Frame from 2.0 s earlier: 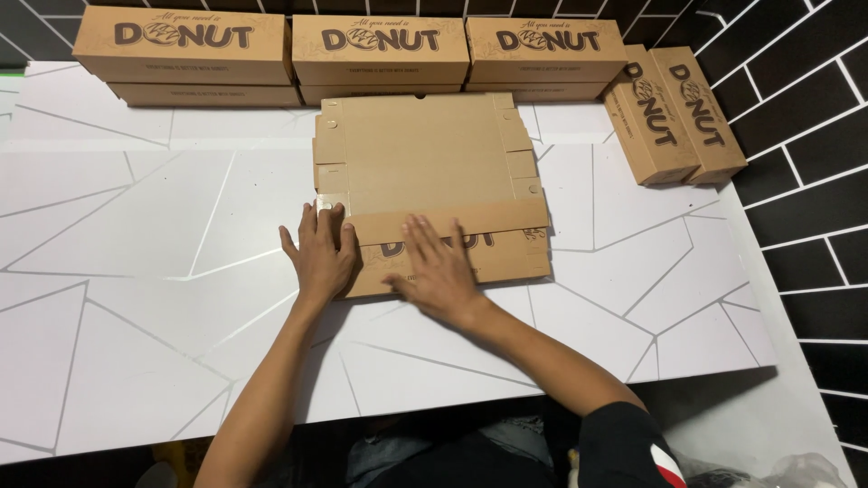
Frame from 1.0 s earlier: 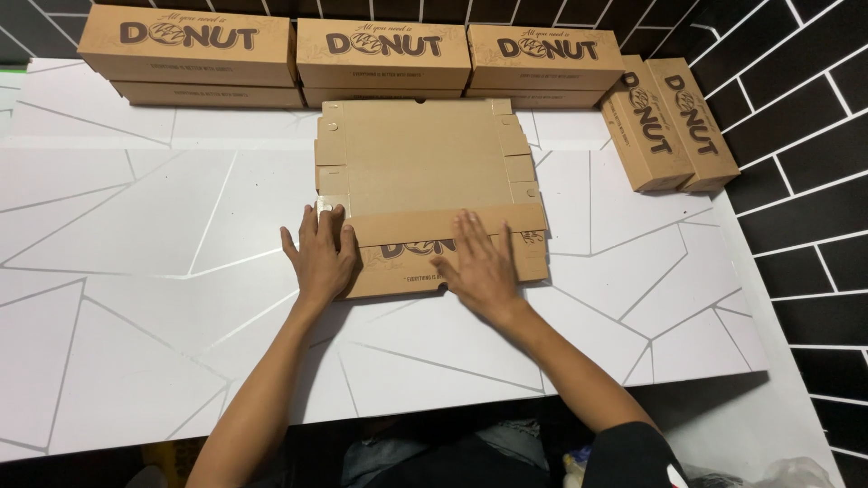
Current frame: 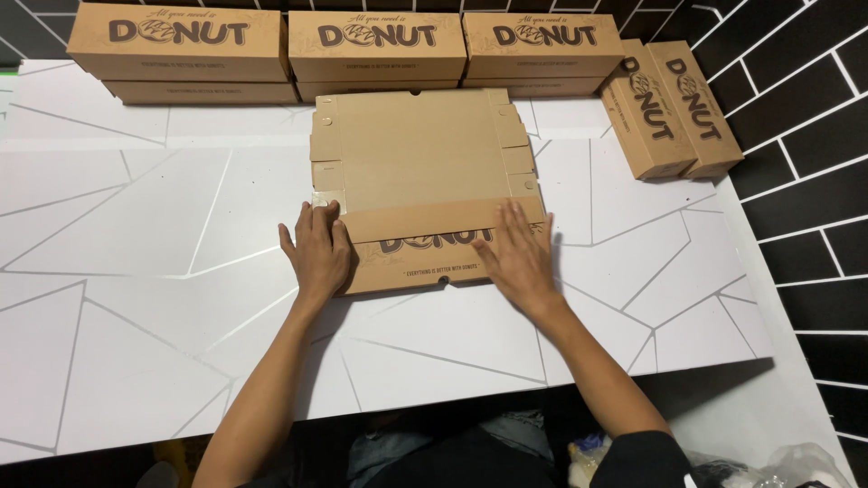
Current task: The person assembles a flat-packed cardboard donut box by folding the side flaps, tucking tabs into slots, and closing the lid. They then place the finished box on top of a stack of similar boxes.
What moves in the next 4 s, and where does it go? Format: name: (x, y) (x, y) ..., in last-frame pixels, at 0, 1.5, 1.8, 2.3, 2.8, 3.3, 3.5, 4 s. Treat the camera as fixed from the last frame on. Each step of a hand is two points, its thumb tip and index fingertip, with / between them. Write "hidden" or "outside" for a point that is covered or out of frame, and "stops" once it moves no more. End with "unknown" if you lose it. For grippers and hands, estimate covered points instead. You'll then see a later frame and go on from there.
right hand: (470, 240)/(494, 211) (350, 279)/(363, 233) (457, 247)/(468, 215) (382, 268)/(403, 223) (418, 268)/(425, 230) (431, 259)/(452, 222) (357, 285)/(375, 236) (452, 263)/(464, 228)

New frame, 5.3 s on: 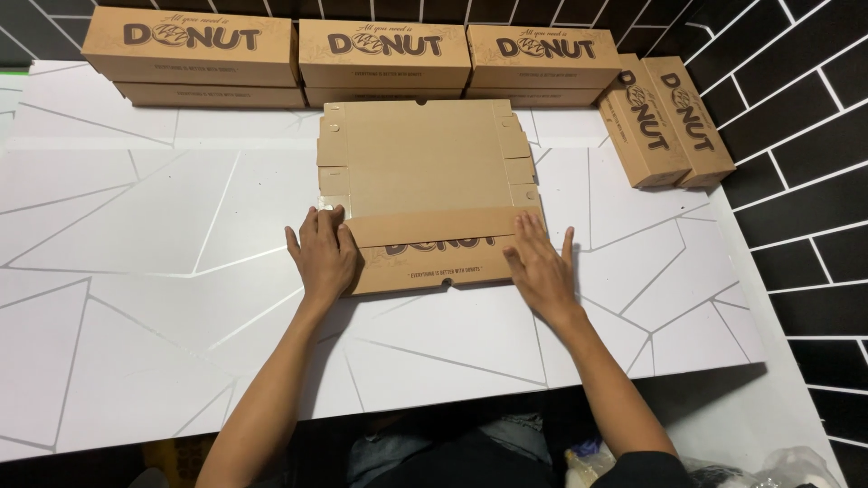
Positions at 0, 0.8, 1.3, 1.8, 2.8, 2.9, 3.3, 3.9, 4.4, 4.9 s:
right hand: (499, 246)/(510, 220) (418, 274)/(425, 236) (424, 260)/(445, 225) (417, 273)/(426, 236) (392, 271)/(398, 237) (433, 259)/(440, 229) (450, 249)/(468, 221) (419, 261)/(423, 231) (463, 245)/(478, 219) (388, 272)/(392, 238)

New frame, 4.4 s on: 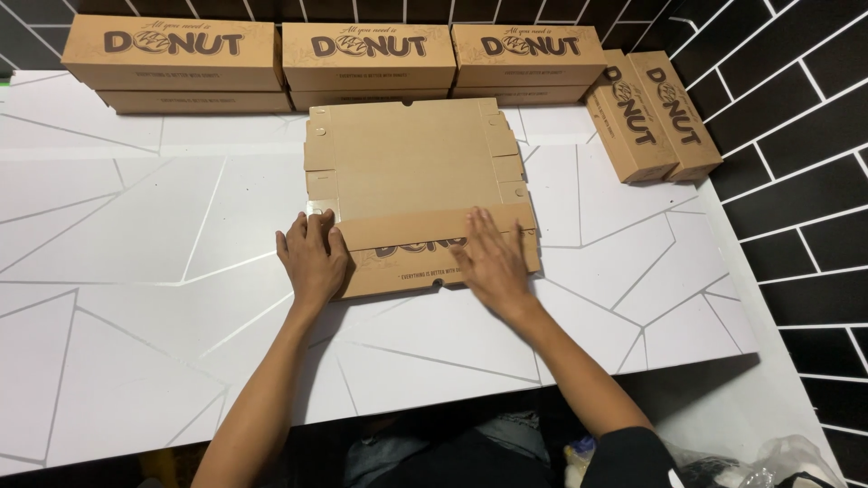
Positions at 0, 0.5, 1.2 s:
right hand: (450, 244)/(466, 218) (375, 274)/(380, 240) (425, 259)/(440, 227)

